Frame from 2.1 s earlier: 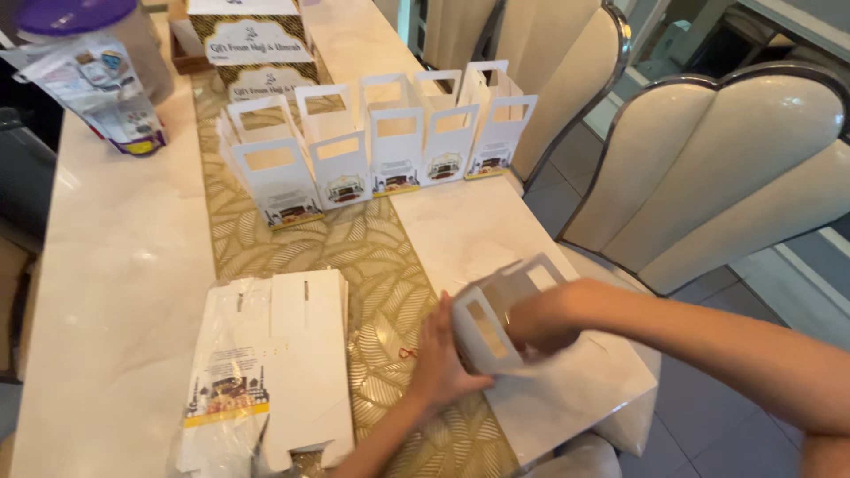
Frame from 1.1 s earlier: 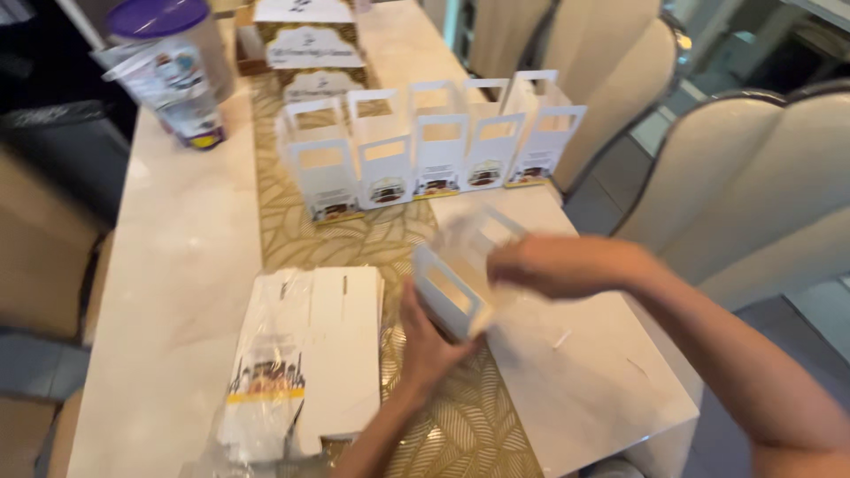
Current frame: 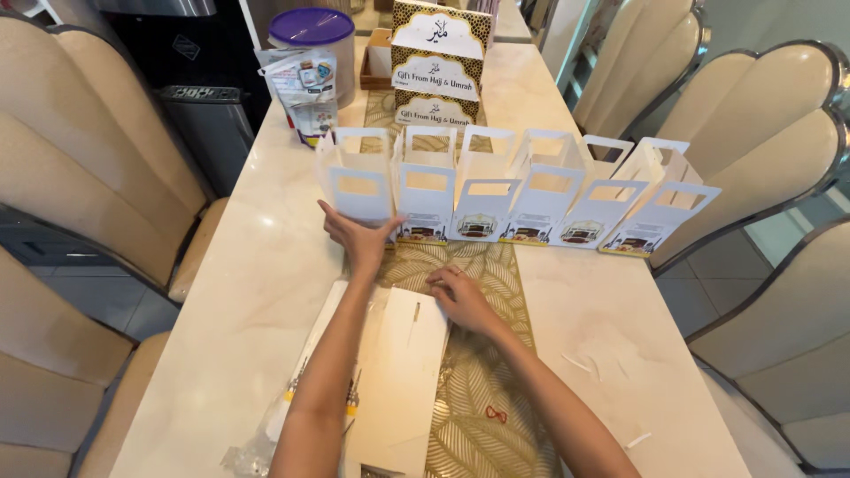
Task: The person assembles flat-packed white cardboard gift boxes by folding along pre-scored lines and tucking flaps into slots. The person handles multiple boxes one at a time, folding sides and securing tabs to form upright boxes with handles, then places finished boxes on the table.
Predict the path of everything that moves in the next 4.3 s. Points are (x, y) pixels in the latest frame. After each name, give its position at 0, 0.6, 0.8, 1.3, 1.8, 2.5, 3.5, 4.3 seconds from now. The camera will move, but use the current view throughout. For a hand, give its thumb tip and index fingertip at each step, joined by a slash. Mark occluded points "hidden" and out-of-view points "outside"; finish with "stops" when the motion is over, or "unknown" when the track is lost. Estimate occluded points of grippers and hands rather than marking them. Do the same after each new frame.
white cardboard gift box with handles: (359, 182) (365, 184) (365, 185) (368, 196) stops
white cardboard gift box with handles: (379, 372) (379, 372) (379, 372) (378, 381) (378, 389) (363, 391) (372, 393) (390, 393)
stack of flat box blanks in plastic wrap: (348, 392) (348, 392) (348, 392) (344, 402) (342, 412) (322, 413) (335, 418) (343, 436)
left hand: (402, 219)/(319, 205) (390, 227)/(334, 214) (388, 228)/(332, 215) (394, 316)/(382, 293) (384, 314)/(383, 303) (431, 379)/(399, 337) (441, 398)/(416, 338) (441, 391)/(421, 383)
right hand: (435, 288)/(430, 279) (430, 250)/(433, 218) (431, 259)/(428, 244) (426, 319)/(427, 300) (430, 324)/(440, 305) (444, 317)/(452, 310) (459, 353)/(450, 353) (442, 357)/(434, 360)

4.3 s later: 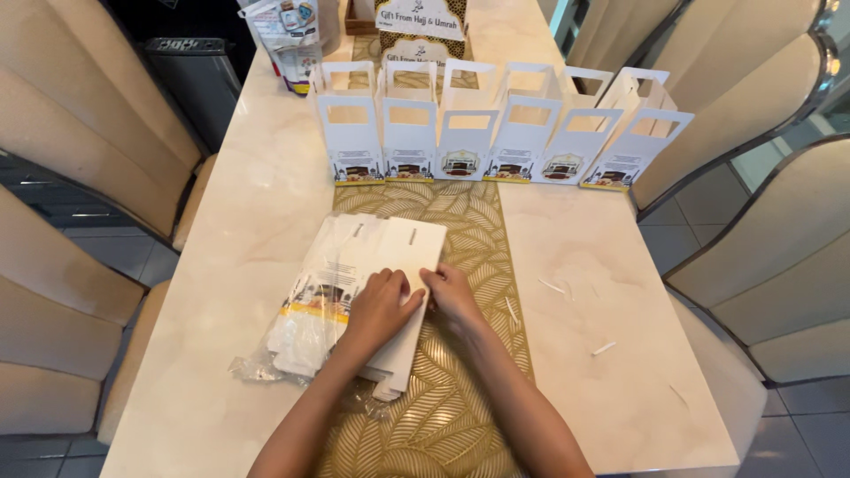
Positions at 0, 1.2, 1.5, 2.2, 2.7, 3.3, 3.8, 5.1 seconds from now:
white cardboard gift box with handles: (372, 295) (654, 250) (633, 255) (624, 303) (618, 303) (599, 316) (597, 305) (600, 256)
flat white cardboard box blank: hidden (392, 240) (360, 278) stops
stack of flat box blanks in plastic wrap: (323, 305) (403, 353) stops
left hand: (420, 295)/(402, 290) (342, 233)/(345, 237) (339, 235)/(317, 214) (581, 288)/(597, 288) (582, 294)/(596, 271) (544, 272)/(582, 293) (546, 277)/(574, 285) (497, 205)/(509, 193)
right hand: (422, 269)/(416, 274) (701, 318)/(701, 297) (700, 316)/(692, 297) (655, 317)/(677, 300) (616, 313)/(629, 302) (616, 301)/(647, 280) (623, 303)/(648, 294) (564, 337)/(568, 300)

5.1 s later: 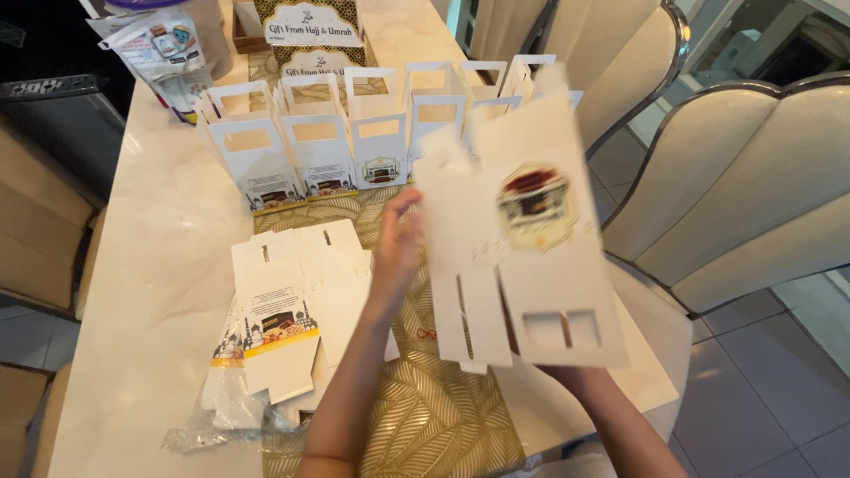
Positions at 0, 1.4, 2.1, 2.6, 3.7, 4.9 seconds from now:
white cardboard gift box with handles: (518, 239) (434, 214) (405, 226) (397, 225) (199, 188) (292, 212)
left hand: (409, 212)/(421, 197) (330, 210)/(345, 185) (299, 213)/(312, 187) (286, 209)/(278, 187) (117, 222)/(101, 176) (242, 247)/(238, 198)
right hand: (505, 322)/(500, 286) (547, 301)/(517, 285) (503, 289)/(491, 270) (519, 291)/(474, 259) (278, 274)/(274, 251) (319, 240)/(363, 168)

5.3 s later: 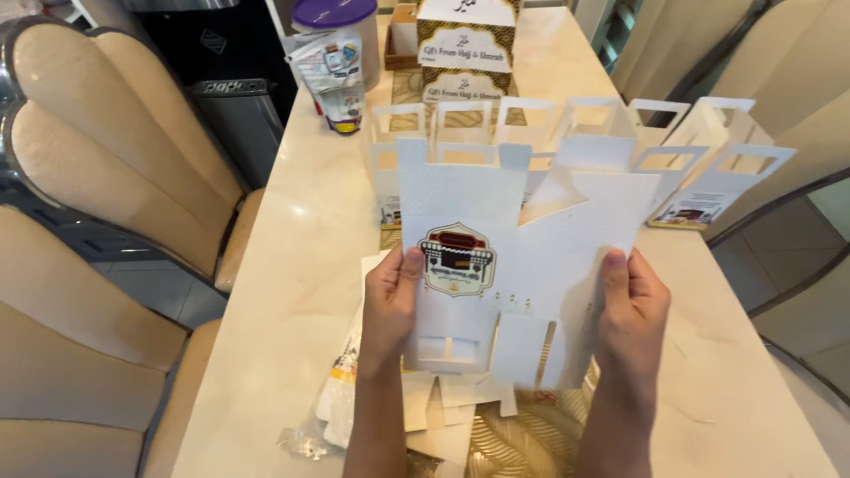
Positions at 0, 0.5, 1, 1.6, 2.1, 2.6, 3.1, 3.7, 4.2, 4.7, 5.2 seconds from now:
white cardboard gift box with handles: (518, 259) (601, 358) (612, 353) (672, 355) (694, 370) (707, 364) (703, 343) (655, 331) (653, 338) (618, 324) (607, 314)
left hand: (418, 250)/(440, 243) (504, 332)/(508, 329) (567, 345)/(493, 311) (649, 427)/(553, 351) (630, 428)/(583, 331) (625, 431)/(606, 328) (635, 405)/(606, 288) (630, 358)/(559, 245) (633, 394)/(554, 249) (598, 395)/(493, 266) (583, 405)/(472, 293)
right hand: (616, 255)/(593, 252) (711, 335)/(702, 362) (720, 357)/(710, 387) (756, 427)/(804, 397) (749, 437)/(775, 438) (763, 443)/(776, 428) (706, 368)/(726, 347) (679, 348)/(700, 335) (658, 369)/(693, 335) (638, 383)/(645, 385) (614, 399)/(620, 409)

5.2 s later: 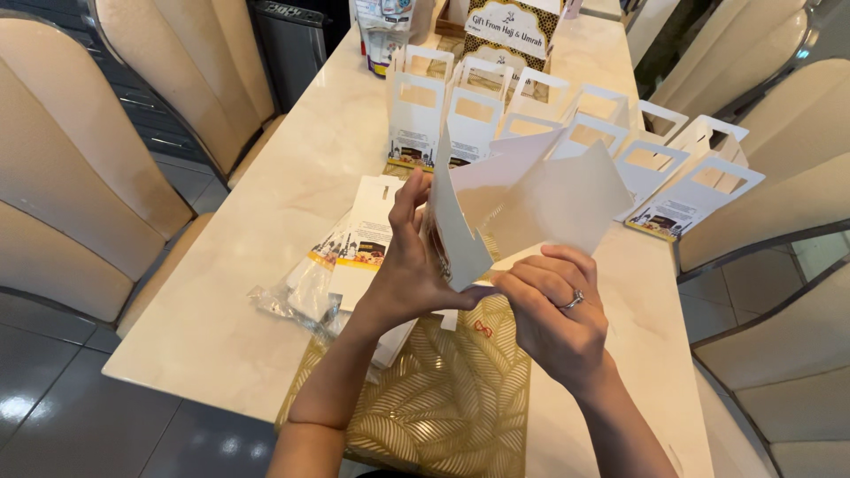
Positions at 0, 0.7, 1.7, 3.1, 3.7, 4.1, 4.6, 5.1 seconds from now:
white cardboard gift box with handles: (511, 212) (480, 212) (467, 202) (478, 221) (470, 194) (472, 195) (504, 269) (500, 304)
left hand: (488, 302)/(415, 173) (468, 293)/(391, 168) (437, 276)/(367, 147) (462, 293)/(439, 195) (458, 269)/(383, 151) (453, 272)/(388, 154) (442, 331)/(443, 192) (440, 346)/(453, 202)
right hand: (503, 280)/(500, 274) (464, 276)/(462, 273) (497, 250)/(494, 247) (496, 291)/(494, 230) (518, 252)/(523, 247) (504, 307)/(509, 261) (566, 256)/(559, 192) (524, 245)/(514, 222)

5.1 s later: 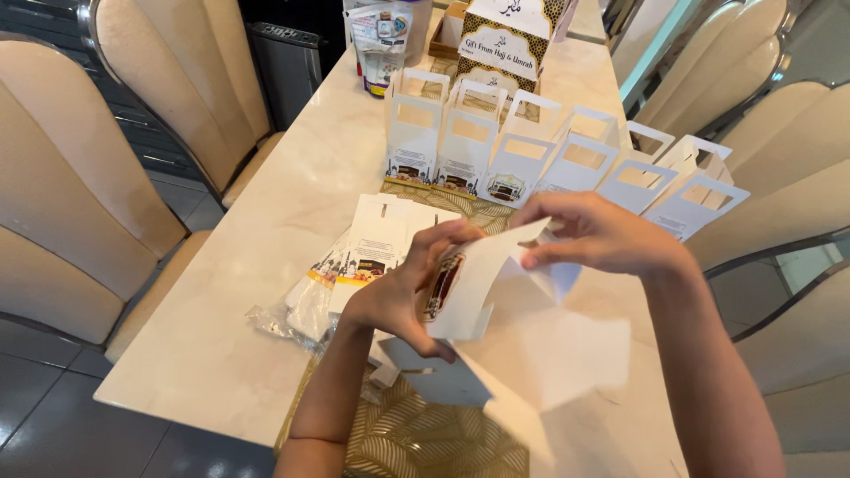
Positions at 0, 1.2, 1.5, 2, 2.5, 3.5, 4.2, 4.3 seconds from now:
white cardboard gift box with handles: (505, 319) (495, 224) (463, 237) (476, 221) (469, 225) (466, 218) (460, 208) (460, 209)
left hand: (445, 361)/(457, 220) (489, 300)/(440, 202) (514, 273)/(452, 218) (524, 284)/(481, 241) (499, 256)/(470, 237) (501, 251)/(466, 228) (499, 249)/(459, 214) (499, 246)/(455, 215)
right hand: (527, 260)/(516, 238) (710, 234)/(739, 207) (527, 259)/(535, 242) (528, 214)/(538, 194) (491, 235)/(500, 227) (487, 246)/(496, 239) (486, 247)/(506, 235) (489, 248)/(500, 240)

